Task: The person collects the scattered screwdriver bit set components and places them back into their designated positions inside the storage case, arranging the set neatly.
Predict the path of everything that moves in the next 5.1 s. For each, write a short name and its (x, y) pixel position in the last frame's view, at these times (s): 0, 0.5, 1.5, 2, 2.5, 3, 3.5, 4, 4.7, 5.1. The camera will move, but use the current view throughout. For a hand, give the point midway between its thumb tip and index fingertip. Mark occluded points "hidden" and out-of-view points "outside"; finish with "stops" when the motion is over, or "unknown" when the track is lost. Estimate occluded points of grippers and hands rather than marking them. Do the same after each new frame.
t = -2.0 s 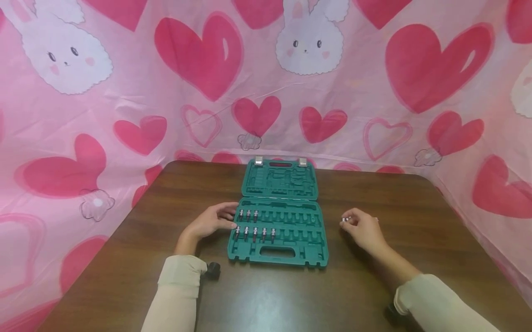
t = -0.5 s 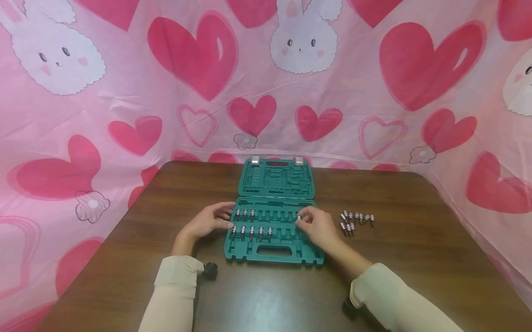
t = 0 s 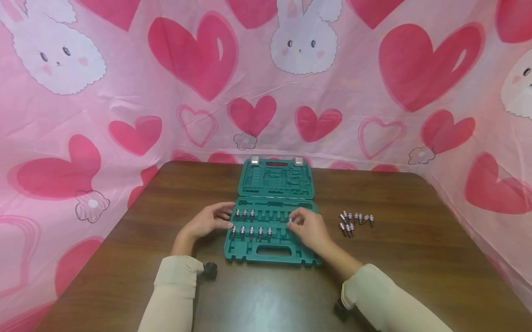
silver screwdriver bit socket: (290, 220) (283, 223) (279, 230) stops
right hand: (288, 223) (281, 227) (277, 229) (276, 231) (277, 230) (278, 231) (282, 229) (297, 224) (319, 226) (334, 220)

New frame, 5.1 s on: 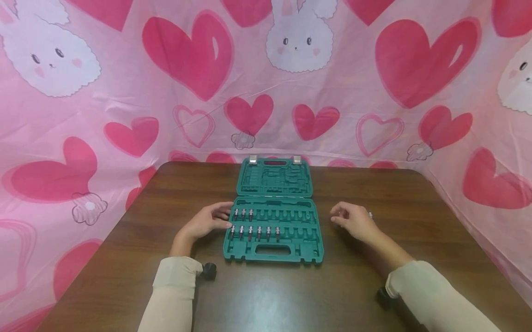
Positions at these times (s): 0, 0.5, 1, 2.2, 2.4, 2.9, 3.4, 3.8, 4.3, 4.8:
silver screwdriver bit socket: hidden hidden (350, 226) (354, 227) (355, 226) (352, 221) (339, 215) (323, 214) (313, 213) (300, 216)
right hand: (333, 218) (343, 221) (350, 223) (354, 229) (356, 229) (353, 224) (339, 217) (324, 216) (314, 216) (299, 219)

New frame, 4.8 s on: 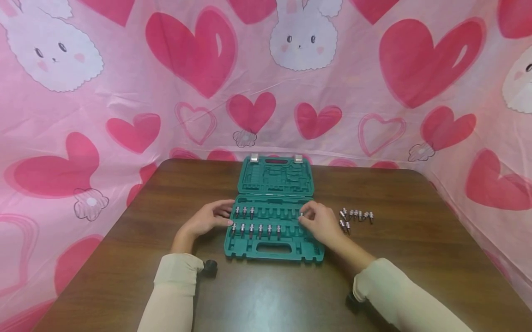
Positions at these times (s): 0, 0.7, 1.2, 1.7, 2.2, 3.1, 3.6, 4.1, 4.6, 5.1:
silver screwdriver bit socket: (302, 215) (292, 220) (288, 225) (287, 227) stops
right hand: (300, 218) (291, 223) (285, 227) (285, 228) (285, 230) (285, 228) stops

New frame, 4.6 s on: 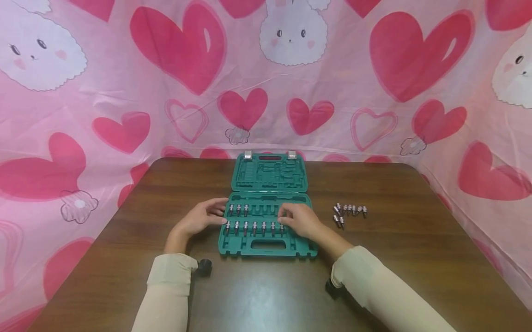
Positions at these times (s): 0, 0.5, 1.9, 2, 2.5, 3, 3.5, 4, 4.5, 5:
silver screwdriver bit socket: (342, 221) (342, 221) hidden hidden (340, 220) (342, 221) (342, 222) (341, 221) (335, 216) (322, 213)
right hand: (278, 222) (279, 222) (330, 221) (333, 221) (340, 223) (341, 223) (341, 224) (342, 224) (336, 219) (322, 215)

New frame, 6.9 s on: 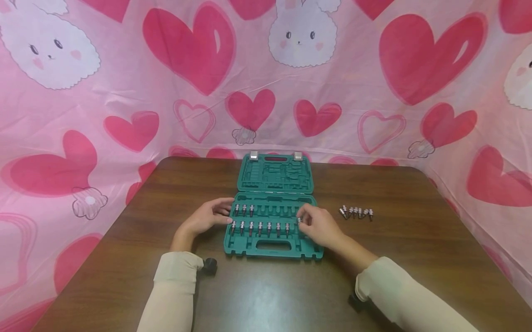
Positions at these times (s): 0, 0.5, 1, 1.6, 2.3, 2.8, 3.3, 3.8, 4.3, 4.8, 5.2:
right hand: (299, 223) (294, 226) (295, 227) (295, 226) (295, 225) (297, 222) (311, 218) (325, 218) (333, 223) stops

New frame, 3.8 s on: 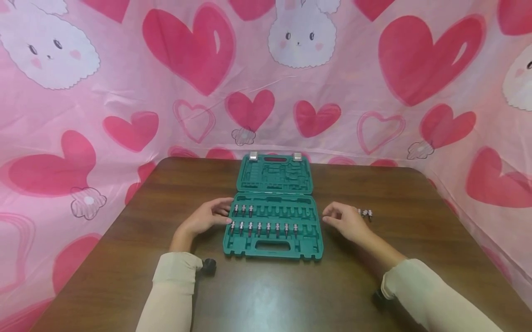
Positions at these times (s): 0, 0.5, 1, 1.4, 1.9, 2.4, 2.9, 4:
silver screwdriver bit socket: (333, 223) (333, 223) (332, 223) (335, 223) (333, 222) (329, 219) (321, 215) (306, 218)
right hand: (325, 218) (332, 223) (332, 226) (334, 227) (334, 225) (328, 221) (321, 218) (305, 222)

